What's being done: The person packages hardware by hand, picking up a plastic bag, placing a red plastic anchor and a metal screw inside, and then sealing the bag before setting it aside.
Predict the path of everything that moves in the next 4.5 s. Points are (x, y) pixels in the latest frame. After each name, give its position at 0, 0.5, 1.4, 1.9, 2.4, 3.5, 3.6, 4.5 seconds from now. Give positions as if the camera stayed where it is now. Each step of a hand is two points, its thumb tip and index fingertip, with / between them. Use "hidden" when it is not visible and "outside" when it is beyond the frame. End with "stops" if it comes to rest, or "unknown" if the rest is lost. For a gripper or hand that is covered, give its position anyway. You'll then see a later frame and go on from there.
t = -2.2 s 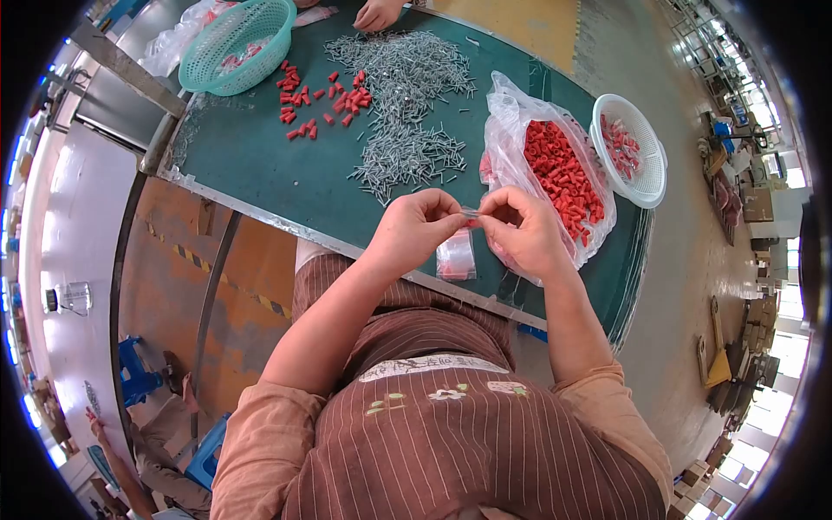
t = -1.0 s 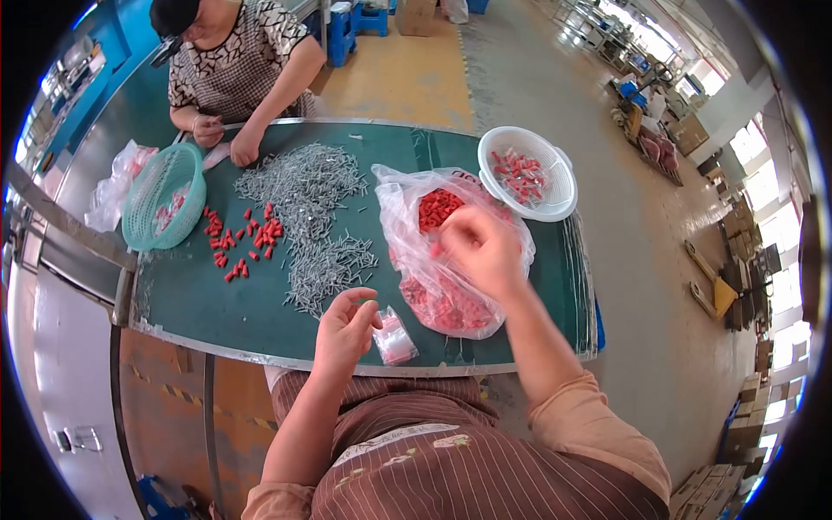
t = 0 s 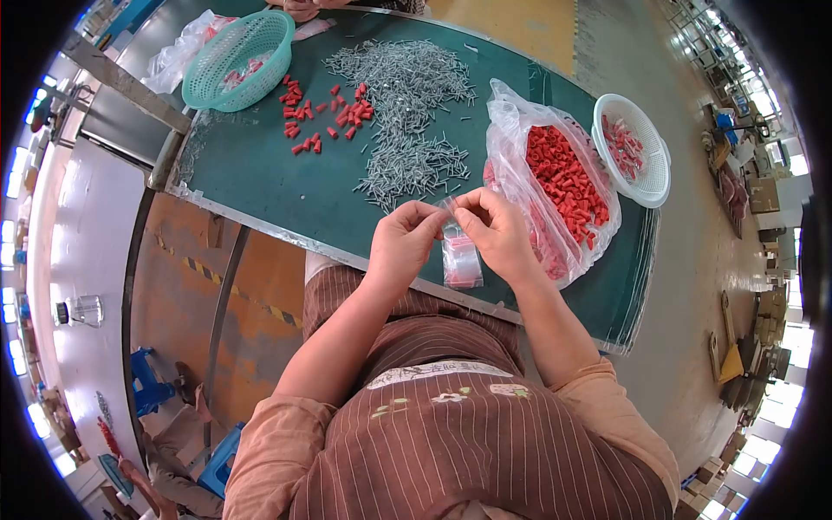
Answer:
small clear zip bag: (447, 209) (438, 208) (458, 208) (452, 213) (448, 207) (435, 226) (432, 234) (404, 225)
left hand: (443, 212)/(443, 221) (417, 198)/(433, 204) (414, 195)/(423, 203) (445, 220)/(446, 221) (438, 217)/(434, 221) (432, 234)/(427, 237) (429, 238)/(424, 240) (391, 233)/(395, 235)
right hand: (459, 213)/(457, 210) (454, 211)/(453, 212) (468, 202)/(460, 183) (462, 206)/(454, 186) (465, 204)/(468, 192) (445, 240)/(445, 237) (439, 246)/(438, 242) (436, 178)/(439, 175)

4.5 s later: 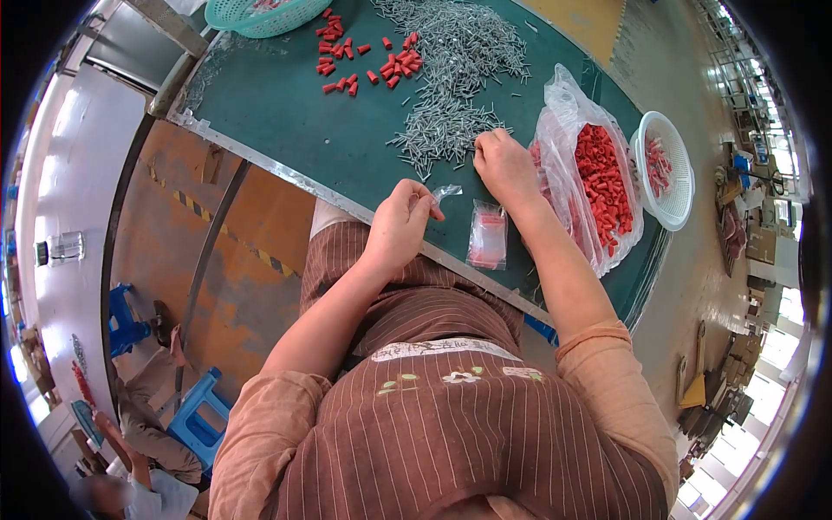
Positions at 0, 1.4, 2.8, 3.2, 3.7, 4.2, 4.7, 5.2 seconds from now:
small clear zip bag: (445, 194) (467, 185) (471, 184) (466, 187) (441, 184) (447, 190) (467, 197) (479, 202)
left hand: (428, 199)/(431, 202) (466, 181)/(459, 185) (467, 184)/(458, 186) (464, 195)/(452, 192) (427, 182)/(423, 189) (439, 190)/(432, 198) (459, 196)/(451, 204) (469, 201)/(463, 209)
right hand: (481, 150)/(483, 148) (485, 187)/(480, 182) (479, 187)/(479, 194) (472, 199)/(473, 210) (472, 247)/(473, 241) (477, 210)/(480, 204) (539, 186)/(541, 175) (576, 186)/(580, 170)

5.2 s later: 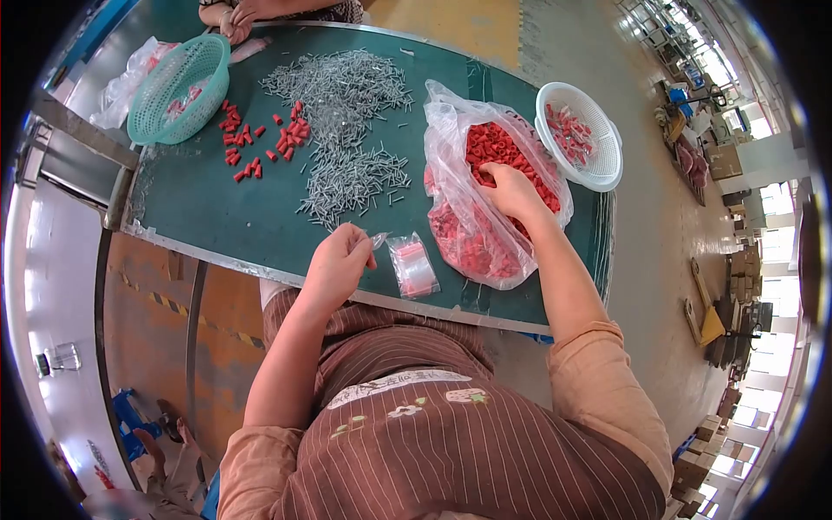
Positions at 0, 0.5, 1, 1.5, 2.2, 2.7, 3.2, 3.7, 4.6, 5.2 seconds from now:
small clear zip bag: (377, 240) (372, 236) (382, 238) (376, 237) (377, 237) (374, 245) (380, 247) (386, 244) (392, 234) (420, 225)
red plastic anchors: hidden (496, 183) (413, 220) (401, 223) (386, 227) hidden hidden hidden hidden hidden
left hand: (367, 243)/(366, 251) (361, 240)/(361, 247) (374, 240)/(372, 246) (377, 238)/(374, 246) (374, 237)/(369, 246) (380, 233)/(375, 246) (380, 234)/(374, 247) (380, 239)/(384, 243) (376, 231)/(378, 235) (383, 229)/(390, 237)
right hand: (483, 188)/(484, 171) (495, 169)/(491, 168) (418, 222)/(409, 209) (397, 245)/(384, 235) (407, 224)/(394, 217) (379, 234)/(369, 226) (394, 247)/(385, 236) (394, 245)/(395, 237) (404, 231)/(401, 213) (435, 208)/(435, 199)

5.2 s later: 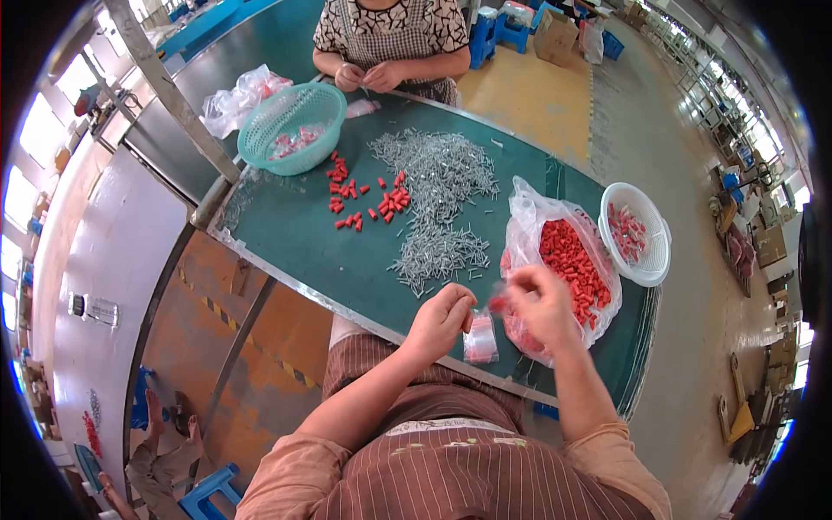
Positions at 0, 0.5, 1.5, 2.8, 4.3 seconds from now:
left hand: (470, 298)/(473, 305) (487, 317)/(486, 330) (428, 305)/(433, 302) (444, 328)/(441, 325) (430, 319)/(432, 316)
right hand: (513, 288)/(514, 281) (486, 316)/(485, 307) (458, 291)/(459, 290) (455, 305)/(455, 306) (449, 309)/(449, 310)

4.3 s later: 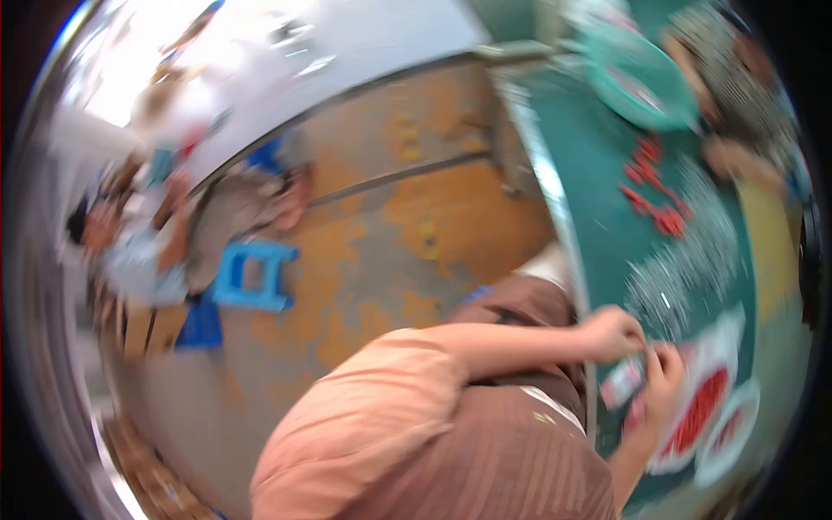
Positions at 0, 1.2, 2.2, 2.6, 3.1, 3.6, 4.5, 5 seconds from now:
small clear zip bag: hidden (644, 360) (609, 314) (613, 315) (609, 308) (599, 294) (603, 305) (616, 314)
small metal screws: hidden hidden hidden (645, 317) (625, 324) (607, 313) (621, 335) (625, 330)
left hand: (638, 346)/(637, 344) (635, 358)/(633, 355) (597, 311)/(595, 309) (601, 311)/(598, 310) (598, 303)/(595, 303) (588, 291)/(585, 290) (593, 301)/(589, 300) (609, 313)/(602, 309)
right hand: (649, 353)/(648, 353) (632, 371)/(635, 366) (635, 312)/(641, 316) (643, 327)/(645, 319) (628, 332)/(630, 325) (616, 315)/(617, 318) (626, 340)/(628, 341) (630, 336)/(633, 338)

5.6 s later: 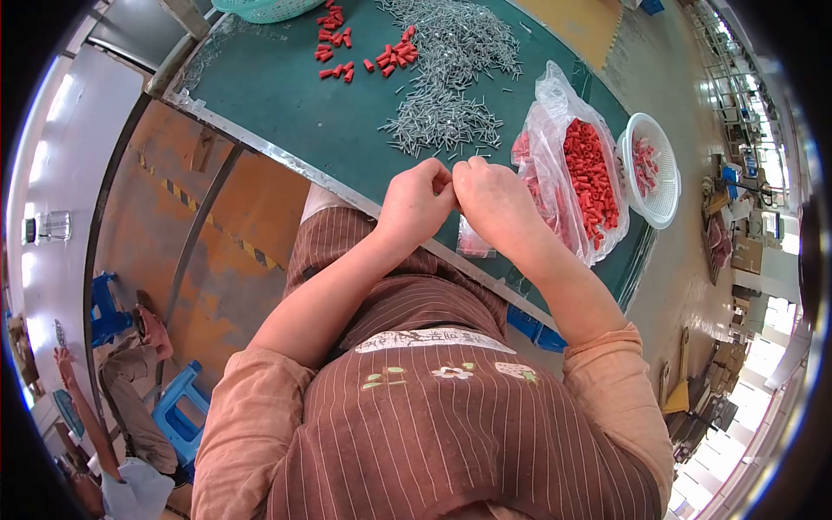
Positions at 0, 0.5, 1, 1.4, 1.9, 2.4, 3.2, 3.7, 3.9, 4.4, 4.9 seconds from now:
small clear zip bag: (427, 185) (459, 186) (464, 186) (447, 179) (437, 182) (440, 180) (454, 173) (443, 160) (465, 181) hidden hidden
left hand: (452, 186)/(444, 183) (449, 187)/(445, 190) (453, 185)/(447, 187) (435, 181)/(431, 186) (425, 185)/(422, 187) (432, 182)/(428, 185) (443, 173)/(438, 177) (434, 161)/(434, 171) (452, 185)/(446, 184) (437, 185)/(437, 187) (434, 182)/(433, 181)
right hand: (470, 191)/(469, 185) (476, 192)/(480, 188) (489, 191)/(487, 180) (485, 199)/(492, 193) (502, 158)/(502, 159) (495, 158)/(499, 155) (474, 186)/(472, 163) (555, 163)/(551, 153) (567, 172)/(575, 150) (581, 160)/(580, 154) (595, 174)/(592, 169)

